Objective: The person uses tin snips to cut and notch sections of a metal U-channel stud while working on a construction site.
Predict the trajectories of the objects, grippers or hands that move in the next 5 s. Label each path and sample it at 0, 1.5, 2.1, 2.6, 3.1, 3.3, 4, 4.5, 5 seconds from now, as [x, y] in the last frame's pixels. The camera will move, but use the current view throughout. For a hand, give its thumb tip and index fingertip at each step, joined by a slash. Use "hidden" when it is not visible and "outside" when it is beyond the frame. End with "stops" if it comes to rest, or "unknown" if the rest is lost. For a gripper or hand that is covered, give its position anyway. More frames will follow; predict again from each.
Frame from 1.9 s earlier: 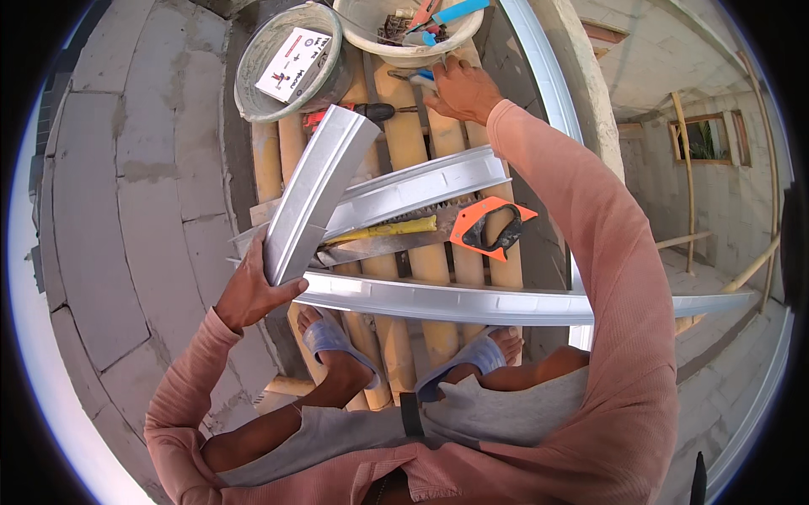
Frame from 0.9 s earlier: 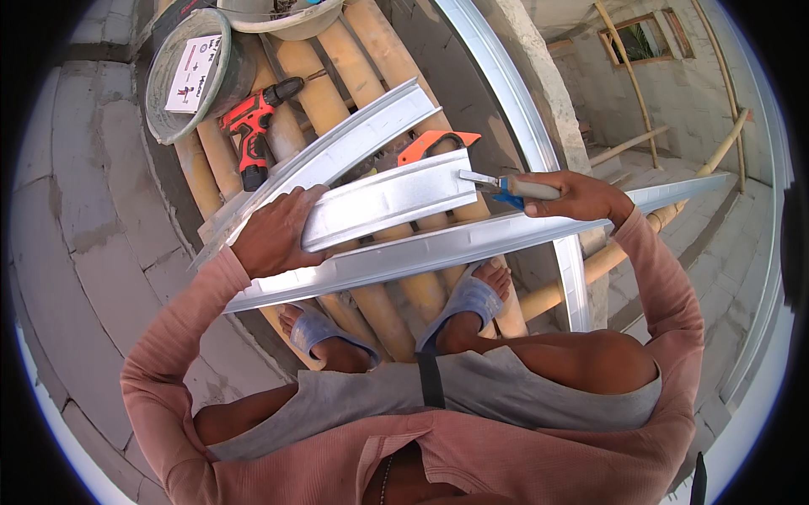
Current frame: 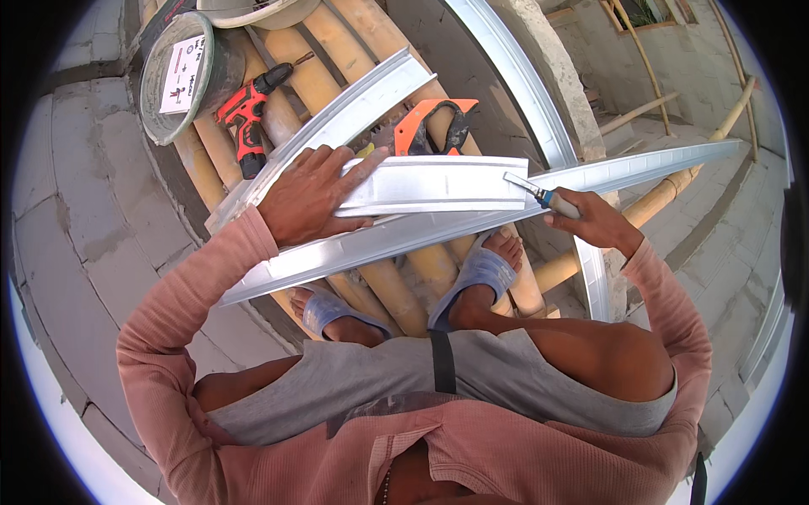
blue and grey handled pliers: [544, 197] [123, 167] hidden hidden hidden hidden hidden [502, 274] [481, 254]
short metal channel piece: [430, 186] [92, 409] outside outside outside outside outside [349, 279] [385, 278]
left hand: [362, 224]/[379, 149] [148, 464]/[121, 461] outside outside outside outside outside/[286, 501] [163, 448]/[128, 437] [155, 455]/[146, 454]
right hand: [546, 217]/[545, 199] [130, 212]/[151, 165] unknown

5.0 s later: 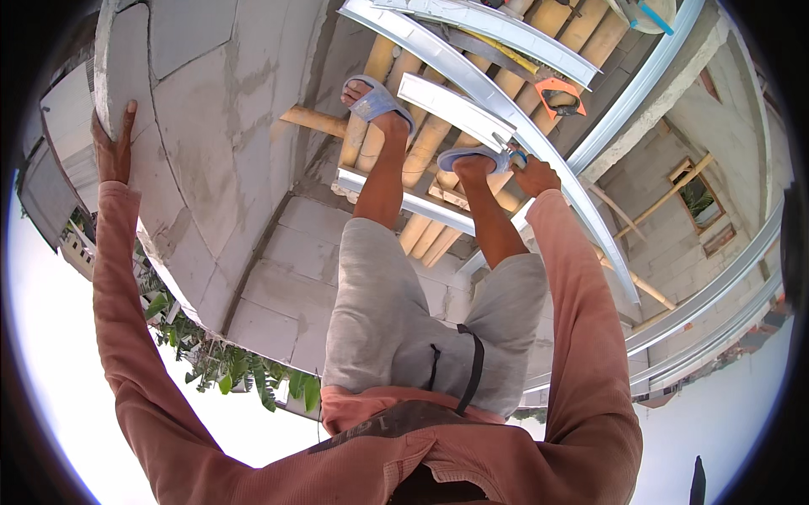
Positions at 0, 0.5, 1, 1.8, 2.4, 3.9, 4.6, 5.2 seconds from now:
blue and grey handled pliers: [514, 155] [507, 141] [499, 157] [484, 158] [495, 160] [586, 266] [544, 285] [503, 254]
short metal channel piece: [458, 110] [448, 104] [450, 116] [454, 111] [456, 113] [333, 323] [324, 254] [386, 176]
short metal channel piece: hidden hidden hidden hidden hidden [483, 245] [485, 204] [488, 144]
left hand: [130, 105]/[101, 107] [109, 134]/[96, 114] [113, 119]/[87, 123] [115, 122]/[89, 128] [124, 115]/[92, 119] [346, 336]/[364, 217] [356, 282]/[351, 204] [421, 155]/[411, 154]
right hand: [510, 164]/[526, 161] [502, 153]/[518, 151] [492, 162]/[506, 148] [475, 162]/[492, 175] [493, 172]/[509, 163] [595, 272]/[611, 251] [537, 296]/[565, 287] [481, 283]/[516, 271]

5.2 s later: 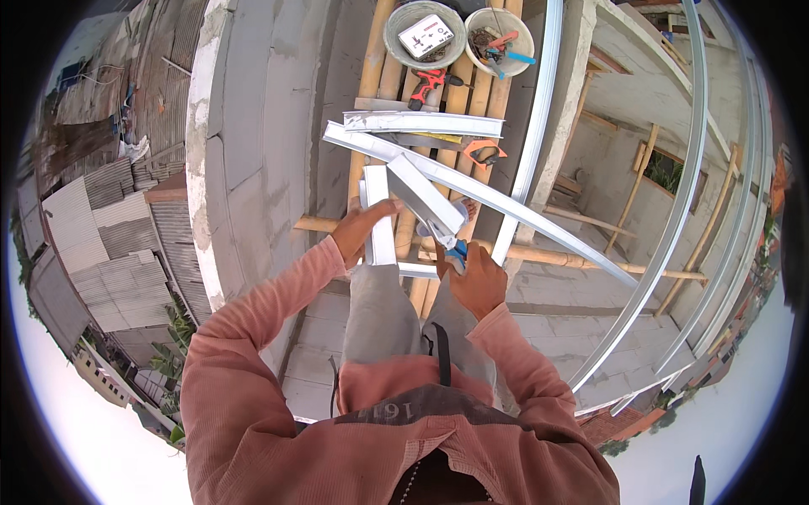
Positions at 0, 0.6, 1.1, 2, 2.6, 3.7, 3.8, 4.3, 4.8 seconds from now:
blue and grey handled pliers: [454, 249] [447, 254] [437, 264] [519, 303] [446, 169] [455, 186] [453, 199] [479, 248] [460, 263]
short metal channel piece: [378, 215] [394, 209] [390, 221] [317, 308] [404, 155] hidden hidden hidden hidden
short metal channel piece: [425, 194] [429, 194] [412, 208] [459, 314] [438, 123] hidden hidden hidden hidden
left hand: [388, 199]/[387, 206] [412, 195]/[407, 199] [399, 197]/[402, 206] [332, 321]/[346, 303] [389, 132]/[409, 136] [421, 24]/[421, 26] [421, 28]/[417, 28] [370, 103]/[365, 103] [405, 55]/[390, 50]
right hand: [449, 271]/[464, 255] [442, 273]/[459, 265] [433, 286]/[452, 273] [528, 305]/[526, 290] [436, 188]/[438, 188] [463, 204]/[457, 186] [460, 218]/[454, 200] [491, 269]/[483, 241] [458, 276]/[461, 260]

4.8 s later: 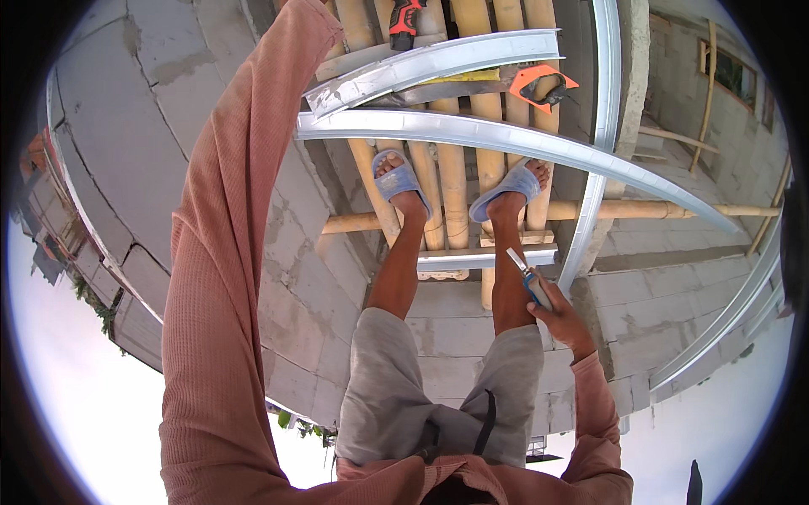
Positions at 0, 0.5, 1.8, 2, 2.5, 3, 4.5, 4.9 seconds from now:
blue and grey handled pliers: [531, 280] [499, 240] [515, 225] [500, 226] [530, 286] [522, 292] [519, 275] [519, 280]
short metal channel piece: hidden hidden [435, 182] [447, 201] [418, 287] [407, 299] [403, 261] [402, 266]
left hand: outside outside [420, 197]/[432, 188] [408, 184]/[442, 179] [426, 237]/[440, 274] [435, 257]/[433, 283] [401, 207]/[437, 263] [401, 209]/[432, 274]
right hand: [529, 306]/[534, 272] [495, 270]/[497, 237] [536, 253]/[501, 224] [512, 261]/[500, 224] [555, 299]/[529, 272] [543, 316]/[527, 280] [523, 297]/[521, 257] [530, 301]/[527, 269]

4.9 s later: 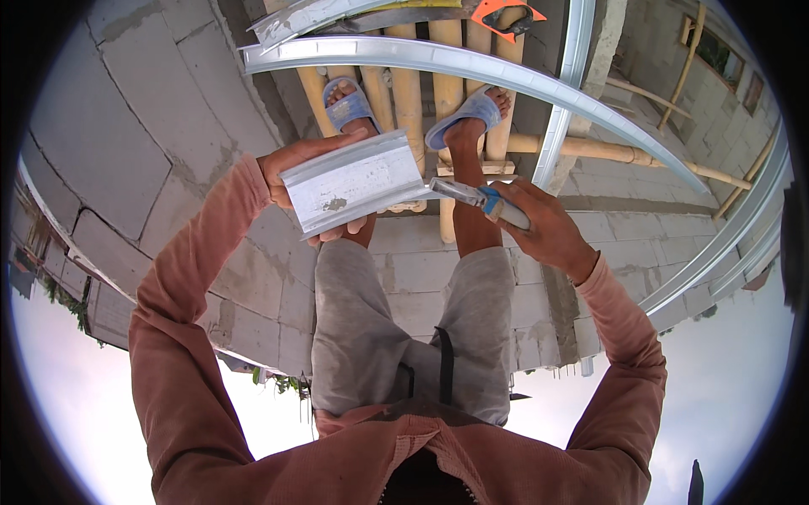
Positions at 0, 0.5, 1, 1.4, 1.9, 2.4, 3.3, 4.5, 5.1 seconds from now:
blue and grey handled pliers: [482, 199] [519, 171] [453, 201] [454, 217] [454, 209] [455, 215] [451, 199] [432, 201] [438, 177]
short metal channel piece: [354, 183] [354, 130] [379, 109] [388, 110] [389, 103] [399, 100] [387, 106] [373, 102] outside
left hand: [352, 123]/[387, 191] [337, 87]/[385, 119] [334, 82]/[396, 84] [346, 79]/[415, 89] [346, 73]/[418, 80] [359, 75]/[418, 75] [363, 83]/[398, 83] [377, 101]/[371, 91] outside
right hand: [494, 221]/[490, 187] [504, 200]/[508, 171] [453, 232]/[433, 215] [452, 251]/[435, 229] [455, 244]/[427, 242] [450, 253]/[421, 237] [433, 217]/[440, 232] [420, 230]/[427, 228] [432, 203]/[432, 197]

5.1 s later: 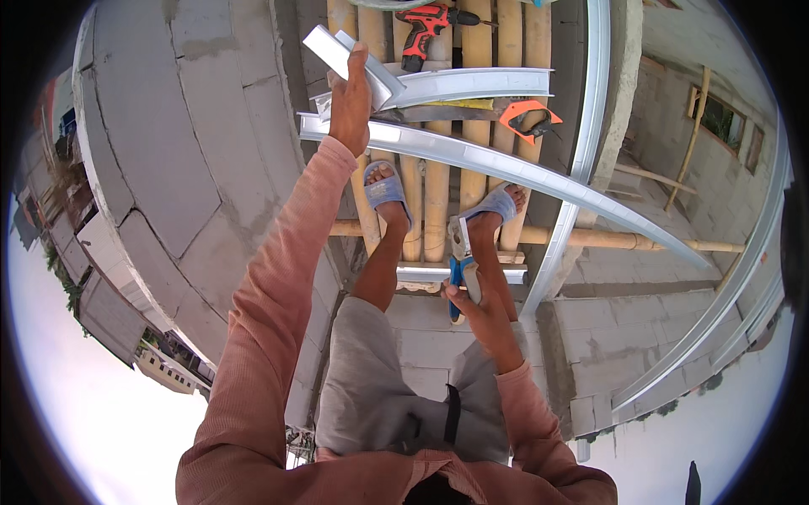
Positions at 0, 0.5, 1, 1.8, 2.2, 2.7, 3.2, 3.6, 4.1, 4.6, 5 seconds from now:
blue and grey handled pliers: [461, 263] [520, 192] [530, 132] [528, 147] [539, 155] [571, 149] [567, 149] [552, 146] [548, 149] [544, 153] [521, 141]
short metal channel piece: [354, 67] [368, 31] outside outside outside outside outside outside outside outside hidden
short metal channel piece: hidden hidden outside outside outside outside outside outside outside outside [457, 43]
medium-length notched metal channel: [436, 85] [436, 85] [442, 88] [460, 73] [513, 67] [360, 67] [407, 82] [423, 80] stops
left hand: [366, 48]/[366, 60] outside [372, 126]/[365, 65] [485, 105]/[508, 62] [513, 97]/[539, 41] [260, 73]/[218, 50] [349, 84]/[356, 81] [362, 100]/[382, 106] outside outside outside
right hand: [455, 283]/[454, 279] [519, 212]/[523, 197] [527, 150]/[533, 152] [522, 160]/[519, 157] [534, 167]/[526, 161] [555, 155]/[555, 145] [555, 157]/[555, 147] [540, 156]/[541, 147] [534, 162]/[534, 155] [531, 168]/[532, 158] [511, 162]/[509, 147]

